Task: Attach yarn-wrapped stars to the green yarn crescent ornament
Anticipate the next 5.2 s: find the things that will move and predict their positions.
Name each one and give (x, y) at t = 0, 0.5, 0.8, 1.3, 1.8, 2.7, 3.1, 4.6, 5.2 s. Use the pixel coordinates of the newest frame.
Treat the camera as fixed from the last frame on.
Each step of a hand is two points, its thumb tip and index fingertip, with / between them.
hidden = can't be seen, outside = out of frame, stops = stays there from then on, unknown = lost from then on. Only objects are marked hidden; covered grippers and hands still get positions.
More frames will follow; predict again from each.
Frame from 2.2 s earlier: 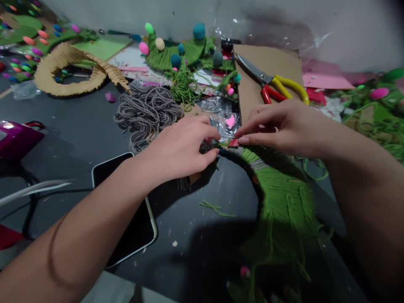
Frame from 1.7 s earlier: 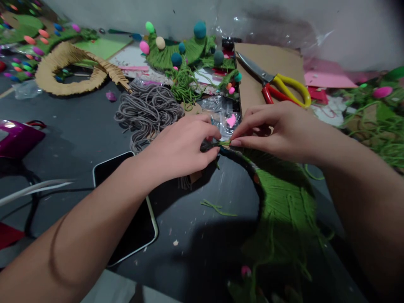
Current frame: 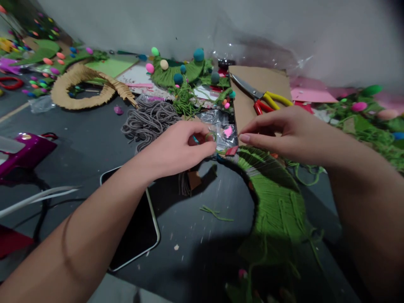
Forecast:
left hand: (215, 147)/(215, 150) (209, 138)/(206, 145) (199, 140)/(196, 144) (197, 141)/(193, 145) (197, 142)/(193, 146) (199, 144)/(194, 147) (198, 142)/(195, 137) (218, 156)/(220, 153) (217, 156)/(221, 153)
right hand: (237, 145)/(240, 146) (235, 147)/(238, 148) (237, 152)/(229, 149) (237, 157)/(220, 161) (236, 157)/(221, 161) (238, 147)/(226, 146) (234, 144)/(235, 142) (233, 151)/(231, 153) (234, 157)/(227, 160)

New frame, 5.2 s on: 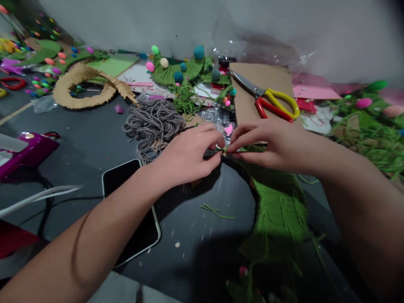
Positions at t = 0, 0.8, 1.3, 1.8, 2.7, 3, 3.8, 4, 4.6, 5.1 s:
small red and brown cardboard piece: (231, 151) (232, 151) (234, 151) (239, 150) hidden hidden (235, 136) (234, 136) (228, 135) (227, 130)
left hand: (218, 154)/(221, 151) (218, 153)/(222, 152) (217, 154)/(224, 153) (215, 153)/(221, 153) (217, 151)/(220, 150) (219, 148)/(224, 145) (238, 141)/(230, 137) (235, 141)/(228, 138) (225, 142)/(223, 138) (226, 139)/(220, 133)
right hand: (235, 155)/(228, 158) (233, 153)/(229, 156) (235, 153)/(231, 153) (243, 152)/(239, 154) unknown

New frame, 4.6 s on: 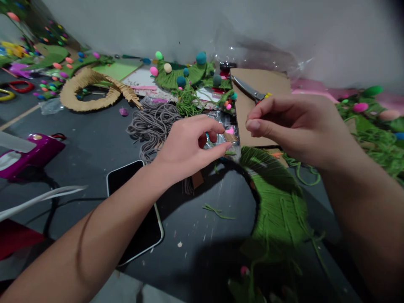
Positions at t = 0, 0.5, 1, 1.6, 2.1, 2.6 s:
right hand: (242, 130)/(249, 128) (260, 103)/(273, 118) (238, 145)/(239, 144) (233, 141)/(238, 140) (236, 159)/(235, 155) (235, 154)/(236, 153)

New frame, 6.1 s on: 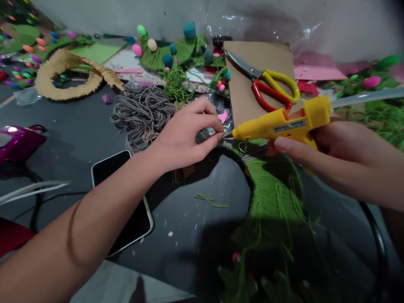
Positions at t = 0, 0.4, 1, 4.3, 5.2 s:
small red and brown cardboard piece: (227, 135) (226, 136) (225, 136) hidden (221, 119)
left hand: (227, 135)/(221, 138) (229, 135)/(221, 138) (227, 135)/(220, 137) (202, 125)/(198, 126) (213, 121)/(221, 119)

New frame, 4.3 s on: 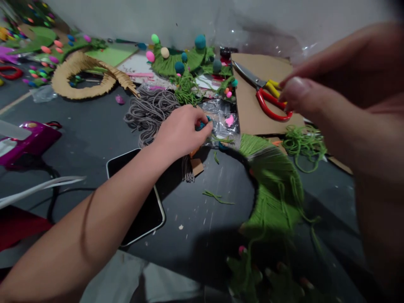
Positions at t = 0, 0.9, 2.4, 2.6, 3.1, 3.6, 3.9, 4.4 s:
small red and brown cardboard piece: hidden (231, 123) (233, 138) (233, 138) (236, 139) (239, 138) (234, 137) (233, 140)
left hand: (211, 127)/(206, 128) (223, 123)/(230, 122) (224, 112)/(220, 124) stops

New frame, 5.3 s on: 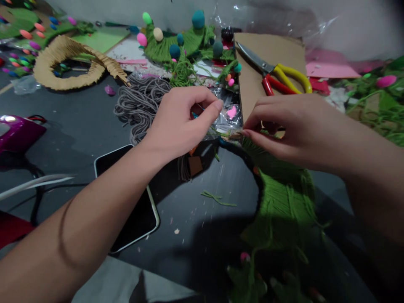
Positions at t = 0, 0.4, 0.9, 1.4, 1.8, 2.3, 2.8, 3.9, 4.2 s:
small red and brown cardboard piece: (235, 136) (238, 135) (240, 130) (247, 129) (241, 132) (242, 126) (244, 115) (239, 109) (236, 108)
left hand: (227, 105)/(220, 118) (227, 106)/(222, 118) (226, 105)/(221, 117) (226, 105)/(218, 117) (225, 106)/(220, 117) (235, 128)/(235, 133) (240, 120)/(232, 131) (235, 118)/(225, 132) (231, 118)/(223, 131)
right hand: (250, 134)/(250, 138) (251, 133)/(250, 137) (251, 131)/(250, 135) (257, 132)/(258, 136) (255, 132)/(256, 136) (251, 125)/(253, 128) (252, 121)/(247, 125) (238, 123)/(242, 128) (233, 120)/(240, 129)

